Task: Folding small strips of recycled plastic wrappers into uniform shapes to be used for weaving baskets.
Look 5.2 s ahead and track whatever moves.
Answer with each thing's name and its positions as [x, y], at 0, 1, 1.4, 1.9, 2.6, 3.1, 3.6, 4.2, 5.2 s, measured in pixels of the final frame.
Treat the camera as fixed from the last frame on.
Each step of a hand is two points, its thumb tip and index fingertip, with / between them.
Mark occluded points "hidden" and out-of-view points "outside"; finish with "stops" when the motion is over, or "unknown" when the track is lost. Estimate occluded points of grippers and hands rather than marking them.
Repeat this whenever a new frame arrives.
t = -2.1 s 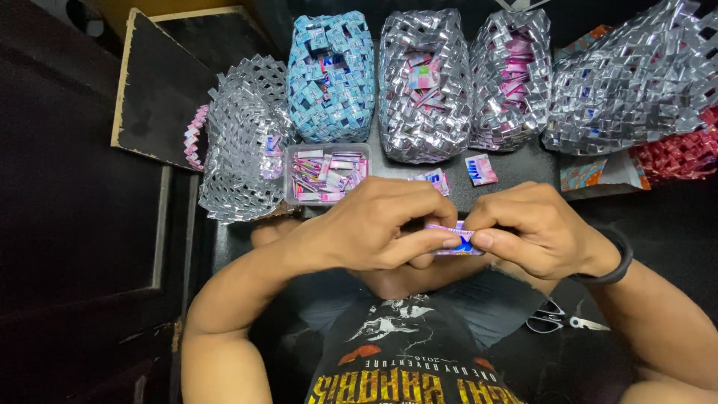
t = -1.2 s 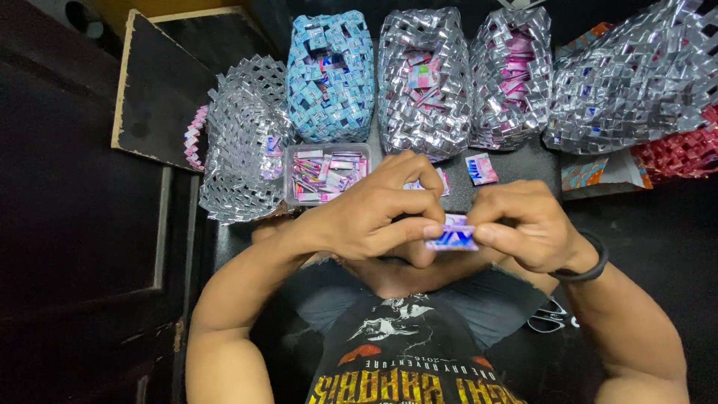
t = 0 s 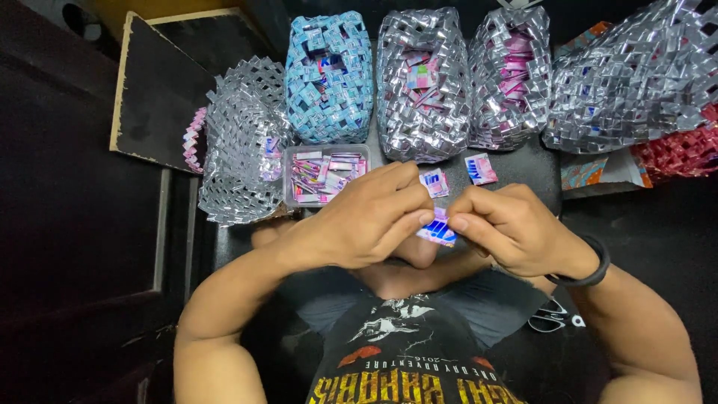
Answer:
pink and blue plastic wrapper: [440, 229] [451, 224] [446, 243] [441, 235] [438, 233] [438, 234] [429, 234] [439, 226] [417, 184]
left hand: [426, 214]/[417, 219] [434, 220]/[437, 220] [427, 237]/[426, 239] [433, 230]/[422, 236] [428, 226]/[424, 225] [433, 228]/[422, 223] [425, 232]/[415, 229] [422, 226]/[418, 224] [418, 193]/[402, 166]
right hand: [461, 214]/[451, 230] [466, 225]/[472, 226] [469, 239]/[474, 240] [456, 231]/[455, 239] [449, 215]/[443, 222] [443, 224]/[444, 226] [440, 225]/[439, 233] [451, 225]/[454, 222] [436, 184]/[440, 171]

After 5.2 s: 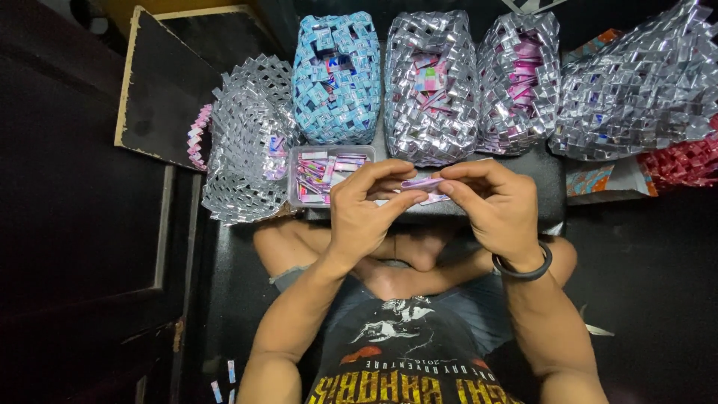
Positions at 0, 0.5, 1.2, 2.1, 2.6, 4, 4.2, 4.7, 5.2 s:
pink and blue plastic wrapper: [423, 184] [427, 183] [428, 184] [429, 178] [430, 181] [425, 179] [426, 178] [431, 196] [429, 209]
left hand: [424, 193]/[409, 165] [415, 186]/[404, 174] [420, 189]/[418, 183] [417, 181]/[414, 171] [428, 190]/[428, 185] [421, 183]/[411, 164] [424, 187]/[416, 173] [422, 197]/[427, 190] [426, 195]/[430, 190]
right hand: [442, 184]/[447, 171] [446, 182]/[445, 178] [437, 182]/[435, 184] [445, 176]/[441, 177] [440, 182]/[435, 182] [432, 186]/[441, 175] [437, 184]/[444, 176] [435, 197]/[434, 184] [440, 190]/[437, 187]

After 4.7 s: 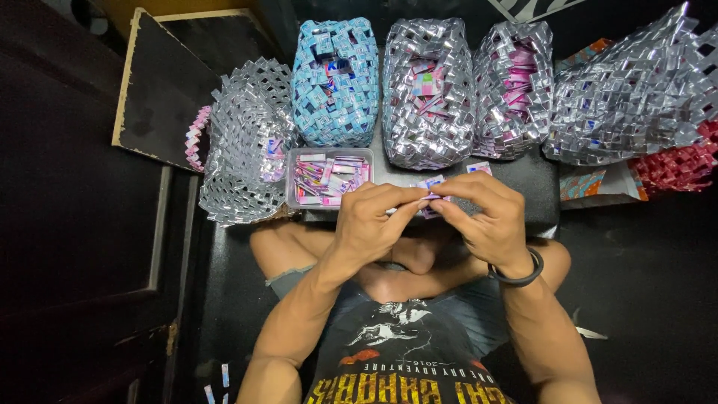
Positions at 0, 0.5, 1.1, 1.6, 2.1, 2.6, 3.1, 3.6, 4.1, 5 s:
pink and blue plastic wrapper: [430, 199] [428, 212] [425, 187] [427, 187] [429, 181] [428, 180] [428, 185] [430, 184] [432, 184] [435, 188]
left hand: [421, 200]/[427, 193] [425, 197]/[429, 193] [430, 193]/[417, 178] [427, 189]/[417, 187] [427, 195]/[427, 185] [422, 191]/[423, 183] [421, 194]/[422, 189] [425, 193]/[426, 191] [429, 193]/[429, 192] [434, 204]/[433, 194]
right hand: [434, 200]/[433, 187] [439, 192]/[436, 190] [439, 182]/[439, 183] [436, 183]/[437, 181] [435, 187]/[439, 185] [432, 190]/[434, 187] [436, 187]/[439, 188] [436, 190]/[440, 192] [440, 194]/[443, 191] [436, 199]/[448, 192]

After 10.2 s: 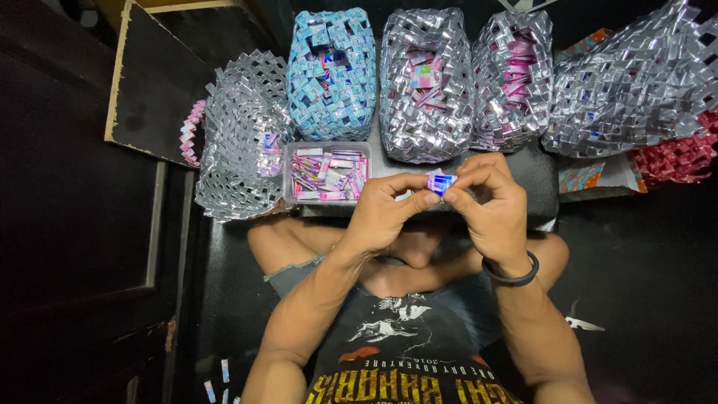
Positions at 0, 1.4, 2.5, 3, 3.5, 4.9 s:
pink and blue plastic wrapper: [441, 183] [439, 172] [442, 175] [443, 184] [446, 228] [434, 183]
left hand: [441, 200]/[441, 186] [439, 194]/[436, 185] [433, 186]/[440, 172] [432, 194]/[436, 189] [438, 239]/[422, 230] [437, 193]/[431, 167]
right hand: [442, 190]/[453, 185] [446, 187]/[447, 183] [443, 186]/[446, 183] [451, 191]/[449, 187] [459, 239]/[464, 233] [448, 186]/[451, 174]

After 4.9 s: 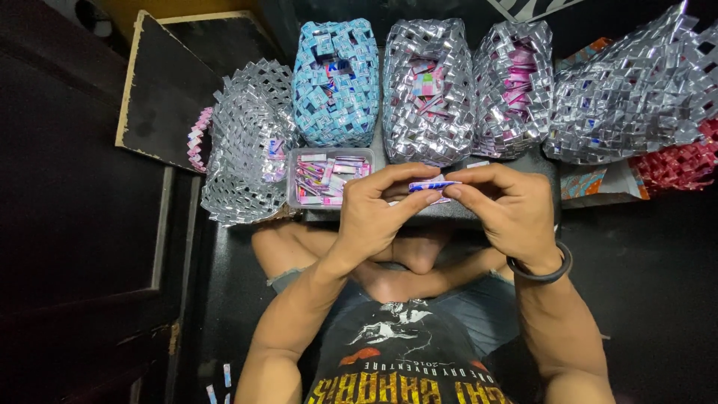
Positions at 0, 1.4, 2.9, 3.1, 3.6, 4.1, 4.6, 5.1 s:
left hand: [437, 196]/[431, 170] [434, 195]/[427, 171] [404, 184]/[400, 170] [405, 174]/[397, 154] [432, 193]/[428, 181] [434, 191]/[431, 183] [428, 191]/[428, 180] [416, 175]/[424, 171]
right hand: [447, 189]/[450, 176] [448, 190]/[447, 188] [440, 192]/[440, 192] [446, 187]/[445, 187] [438, 189]/[437, 184] stops

